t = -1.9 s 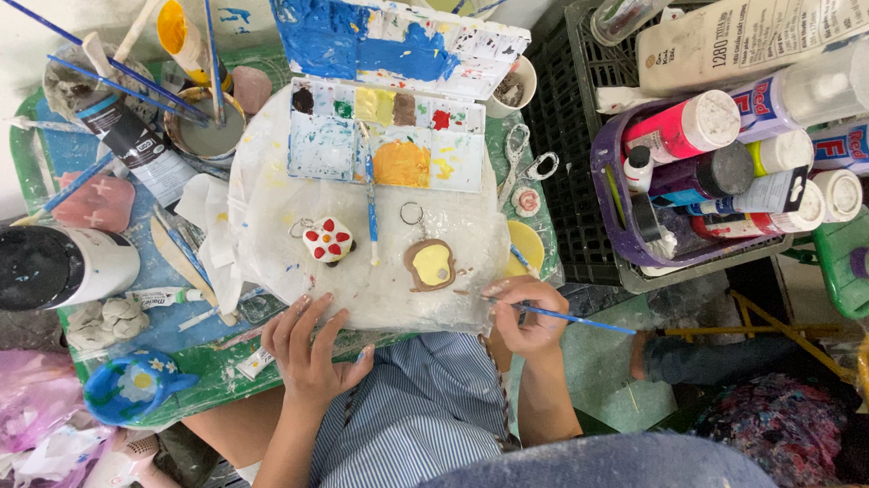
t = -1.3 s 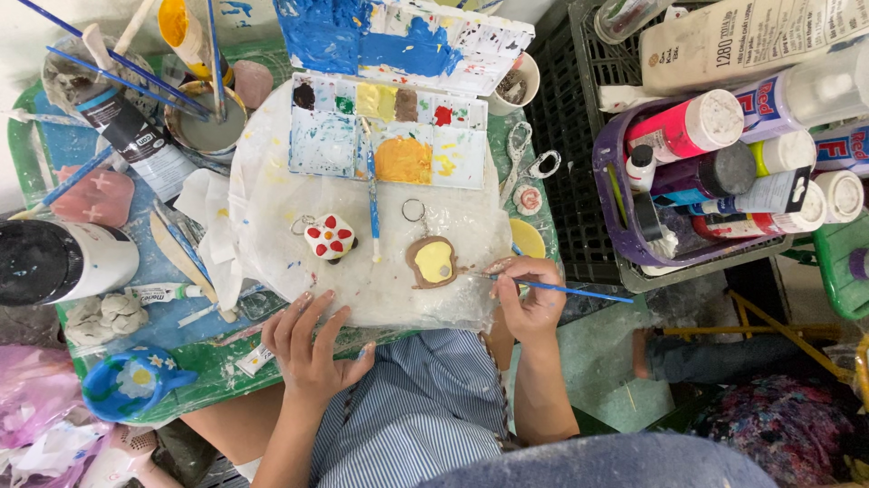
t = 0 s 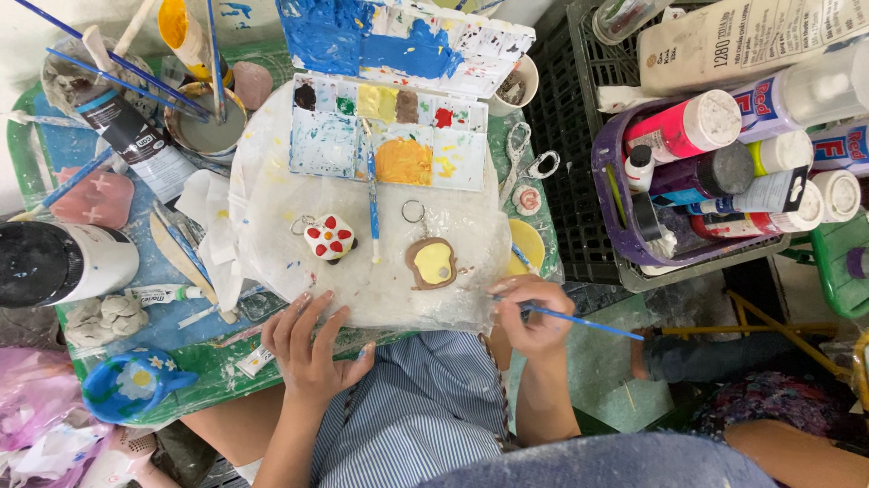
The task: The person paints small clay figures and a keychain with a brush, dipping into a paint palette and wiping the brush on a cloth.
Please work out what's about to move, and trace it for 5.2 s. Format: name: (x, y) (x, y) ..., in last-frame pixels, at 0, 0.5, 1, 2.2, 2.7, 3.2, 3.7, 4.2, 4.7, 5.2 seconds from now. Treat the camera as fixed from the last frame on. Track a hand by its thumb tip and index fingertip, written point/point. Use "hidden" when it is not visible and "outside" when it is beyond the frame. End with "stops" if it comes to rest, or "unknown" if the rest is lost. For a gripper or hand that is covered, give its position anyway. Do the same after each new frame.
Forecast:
thin blue paintbrush: (562, 316) (584, 279) (700, 330) (629, 297) (566, 319) (576, 301) (519, 345) (530, 340) (561, 304) (552, 299)
left hand: (371, 339)/(342, 315) (350, 344)/(329, 330) (238, 402)/(225, 415) (187, 419)/(176, 428) (316, 326)/(300, 316) (320, 316)/(305, 306) (324, 320)/(318, 302) (326, 320)/(323, 304) (328, 319)/(325, 303) (311, 311)/(305, 292)
right hand: (504, 300)/(515, 294) (597, 270)/(581, 268) (701, 312)/(694, 309) (622, 278)/(616, 272) (528, 288)/(537, 290) (527, 283)/(533, 282) (475, 306)/(480, 304) (493, 309)/(492, 311) (530, 277)/(524, 268) (512, 271)/(506, 265)

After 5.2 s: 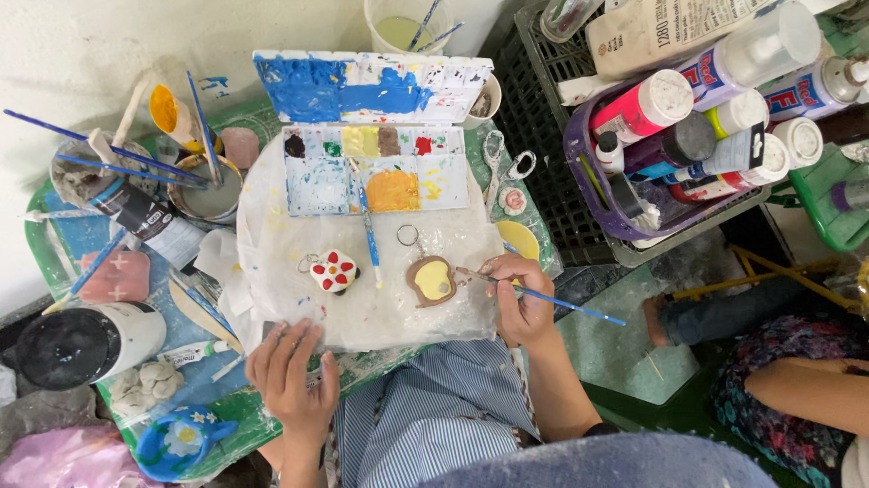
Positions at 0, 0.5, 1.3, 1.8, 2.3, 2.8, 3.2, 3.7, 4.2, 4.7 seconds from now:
thin blue paintbrush: (546, 297) (526, 305) (520, 306) (519, 306) (510, 307) (512, 308) (515, 301) (507, 322) (505, 335) (513, 333)
left hand: (326, 347)/(317, 331) (308, 353)/(289, 335) stops
right hand: (504, 277)/(498, 273) (482, 291)/(478, 286) (470, 292)/(464, 287) (471, 288)/(466, 282) (458, 294)/(454, 286) (459, 291)/(455, 286) (465, 284)/(461, 278) (457, 305)/(450, 295) (454, 321)/(448, 312) (459, 313)/(455, 305)

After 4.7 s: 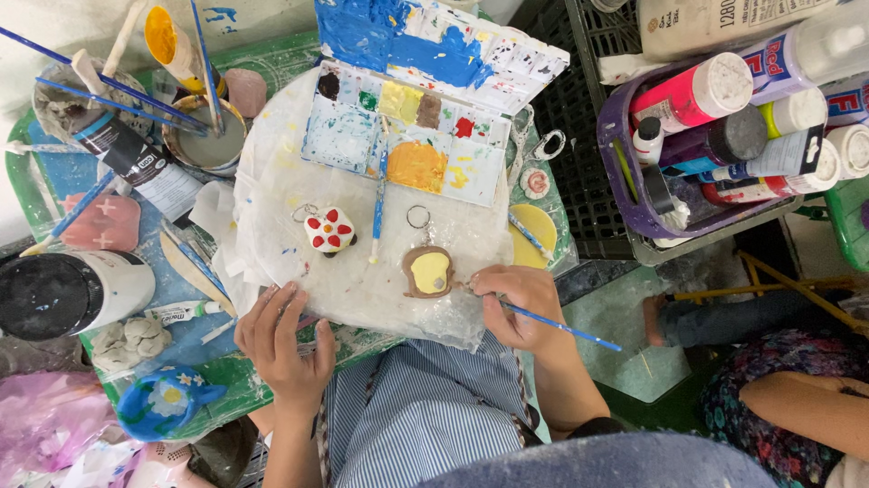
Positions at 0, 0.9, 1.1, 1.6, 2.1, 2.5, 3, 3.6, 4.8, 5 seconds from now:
thin blue paintbrush: (540, 319) (495, 113) (495, 124) (580, 240) (554, 305) (541, 313) (535, 319) (539, 327) (538, 339) (539, 343)
right hand: (484, 293)/(482, 284) (455, 105)/(463, 104) (463, 114)/(469, 116) (511, 221)/(522, 222) (511, 289)/(504, 290) (502, 292)/(496, 289) (497, 294)/(489, 292) (492, 301)/(485, 302) (494, 309)/(485, 308) (492, 312)/(484, 313)

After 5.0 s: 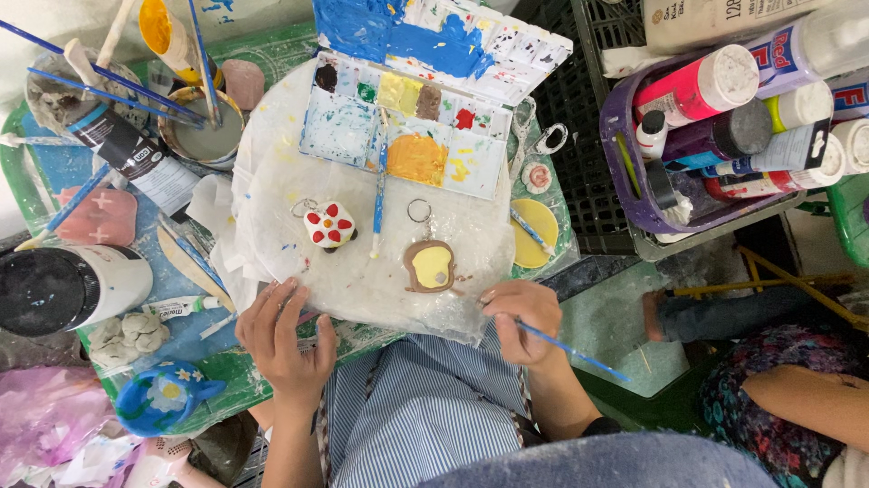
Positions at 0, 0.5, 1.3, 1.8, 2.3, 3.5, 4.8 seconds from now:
thin blue paintbrush: (546, 338) (540, 335) (566, 297) (551, 301) (547, 251) (527, 224) (583, 292)
right hand: (499, 306)/(492, 307) (497, 302)/(490, 301) (528, 279)/(515, 278) (514, 284)/(501, 287) (502, 238)/(499, 236) (483, 224)/(477, 230) (534, 257)/(540, 251)

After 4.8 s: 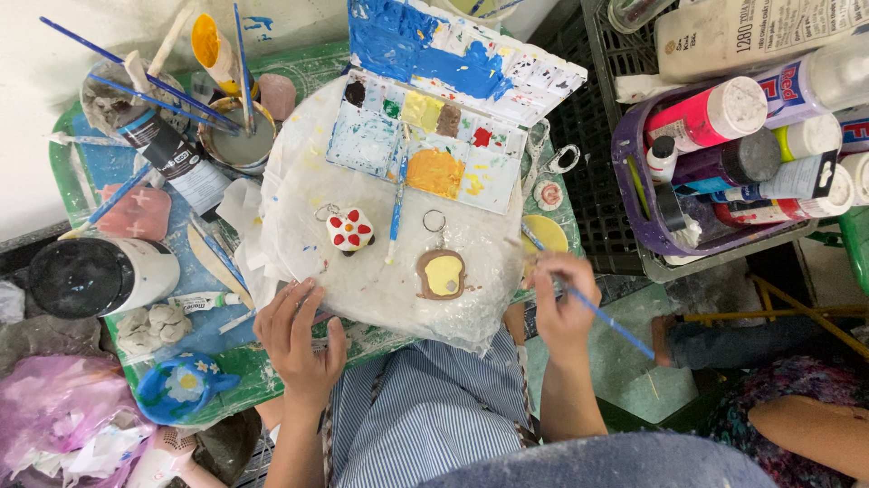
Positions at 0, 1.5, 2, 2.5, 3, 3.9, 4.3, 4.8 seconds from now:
thin blue paintbrush: (589, 302) (680, 324) (644, 307) (561, 301) (426, 341) (570, 268) (553, 222) (269, 99)
left hand: (333, 315)/(319, 294) (259, 393)/(262, 389) (232, 385)/(231, 385) (248, 389)/(250, 409) (306, 378)/(300, 369) (333, 332)/(316, 338) (263, 324)/(250, 324) (308, 338)/(285, 327)
right hand: (542, 267)/(548, 261) (657, 297)/(652, 302) (616, 284)/(613, 291) (495, 287)/(503, 286) (398, 336)/(399, 327) (576, 263)/(572, 263) (576, 224)/(561, 224) (257, 102)/(270, 95)

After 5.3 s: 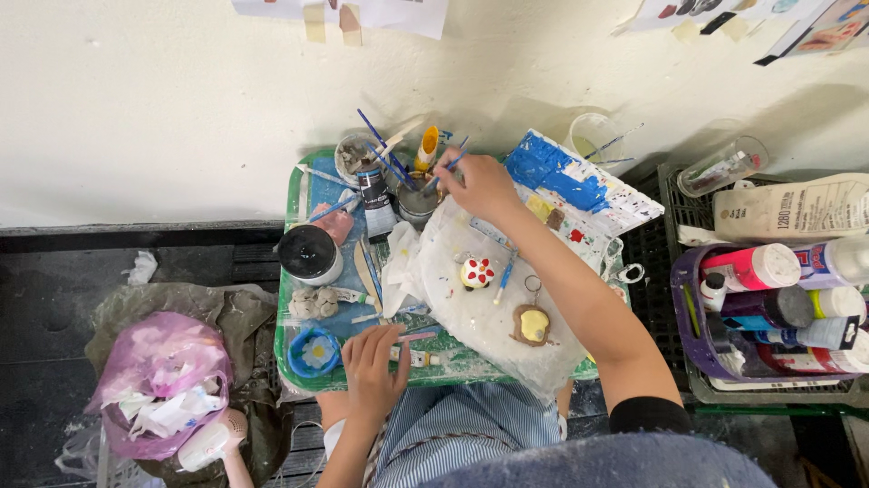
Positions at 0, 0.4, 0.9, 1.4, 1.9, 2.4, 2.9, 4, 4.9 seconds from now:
thin blue paintbrush: (444, 168) (472, 168) (470, 187) (460, 318) (475, 329) (474, 184) (451, 178) (477, 165) (464, 159)
white tissue cloth: (402, 264) (406, 256) (379, 259) (405, 279) (377, 265) (380, 287) (337, 301) stops
left hand: (404, 344)/(396, 326) (404, 299)/(401, 276) (381, 277)/(363, 260) (400, 299)/(396, 275) (365, 283)/(367, 266) (374, 321)/(348, 277) (332, 330)/(307, 298) stops
right hand: (435, 177)/(441, 176) (466, 163)/(466, 164) (471, 181)/(472, 179) (462, 327)/(473, 322) (478, 334)/(488, 332) (463, 182)/(477, 186) (437, 176)/(454, 176) (462, 170)/(473, 167) (470, 149)/(480, 150)

